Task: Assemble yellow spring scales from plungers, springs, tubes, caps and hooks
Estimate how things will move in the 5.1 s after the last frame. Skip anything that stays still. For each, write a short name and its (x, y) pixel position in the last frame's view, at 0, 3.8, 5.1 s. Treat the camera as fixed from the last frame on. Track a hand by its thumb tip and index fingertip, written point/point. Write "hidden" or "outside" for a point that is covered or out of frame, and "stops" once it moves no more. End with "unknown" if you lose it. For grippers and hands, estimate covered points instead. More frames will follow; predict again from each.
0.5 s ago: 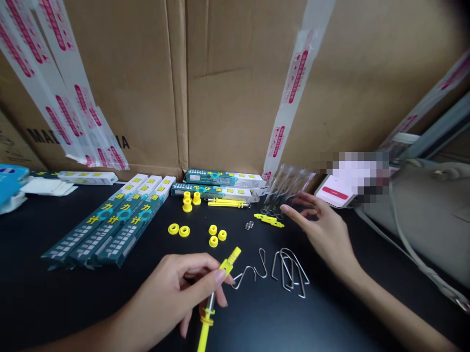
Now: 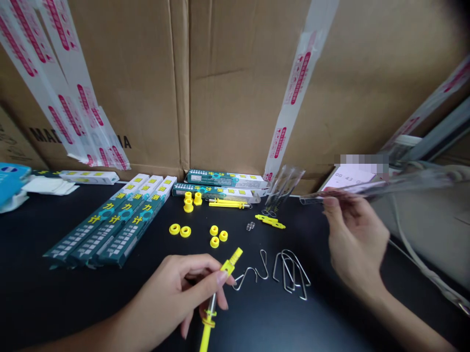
yellow plunger with spring and connector: (209, 320) (218, 273) (203, 258)
clear plastic tube: (375, 189) (194, 218) (195, 246)
left hand: (230, 275)/(231, 292) (221, 256)/(225, 253) (227, 292)/(228, 279)
right hand: (324, 198)/(323, 194) (220, 305)/(222, 310) (233, 310)/(242, 280)

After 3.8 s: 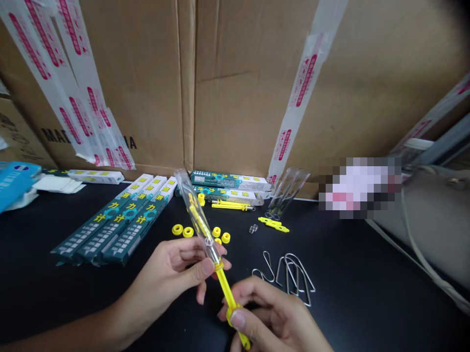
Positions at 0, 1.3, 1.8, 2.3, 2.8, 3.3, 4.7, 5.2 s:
yellow plunger with spring and connector: (221, 275) (206, 259) (206, 258) (203, 255) (201, 260) (203, 256) (207, 269) (207, 260)
clear plastic tube: (198, 219) (198, 247) (200, 247) (198, 247) (195, 249) (200, 250) (202, 261) (206, 257)
left hand: (225, 257)/(228, 255) (229, 294)/(230, 282) (231, 294)/(228, 284) (231, 295)/(230, 284) (236, 282)/(237, 290) (231, 292)/(235, 285) (220, 299)/(227, 314) (229, 299)/(233, 309)
right hand: (223, 308)/(224, 312) (235, 313)/(245, 283) (235, 307)/(236, 276) (235, 301)/(238, 281) (231, 291)/(236, 292) (235, 294)/(249, 289) unknown

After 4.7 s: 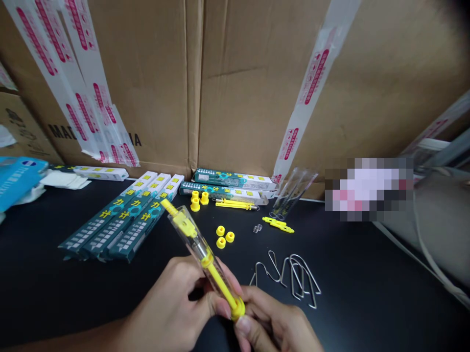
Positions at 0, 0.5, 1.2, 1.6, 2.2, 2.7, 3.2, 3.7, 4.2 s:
yellow plunger with spring and connector: (211, 267) (211, 258) (226, 323) (210, 312) (219, 282) (207, 271) (174, 267) (180, 280) (181, 273)
clear plastic tube: (206, 259) (211, 255) (247, 278) (264, 264) (245, 275) (218, 265) (184, 262) (191, 275) (192, 270)
large yellow flanged cap: (205, 198) (205, 198) (205, 198) (205, 198) (205, 198) (205, 198) (205, 198) (204, 198) (248, 228)
left hand: (224, 298)/(232, 313) (236, 299)/(238, 308) (251, 345)/(247, 328) (237, 273)/(236, 296) (197, 225)/(227, 268) (214, 270)/(219, 266) (190, 264)/(195, 256) (186, 282)/(196, 262) (189, 273)/(196, 259)

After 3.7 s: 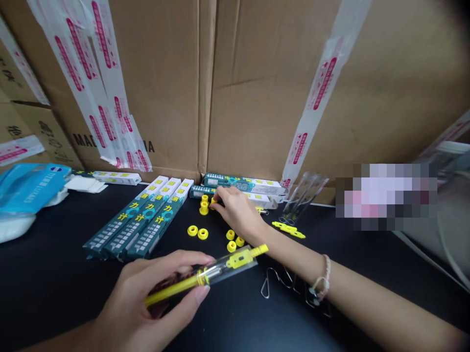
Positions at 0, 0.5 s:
large yellow flanged cap: (214, 201) (260, 232)
right hand: (209, 203)/(210, 195) (257, 234)/(256, 224)

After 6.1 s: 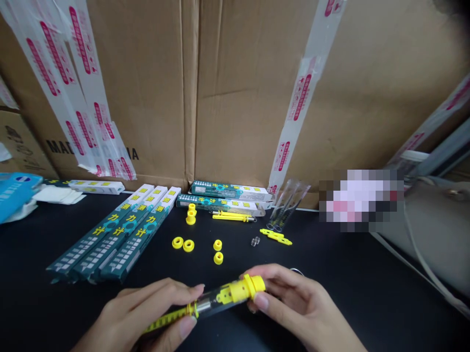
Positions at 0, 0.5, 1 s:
yellow plunger with spring and connector: (187, 311) (192, 312) (230, 267)
clear plastic tube: (200, 307) (199, 308) (231, 267)
large yellow flanged cap: (245, 288) (247, 276) (273, 248)
small yellow round nut: (258, 285) (259, 270) (283, 245)
right hand: (250, 295)/(246, 278) (260, 276)/(250, 261) (282, 245)/(272, 235)

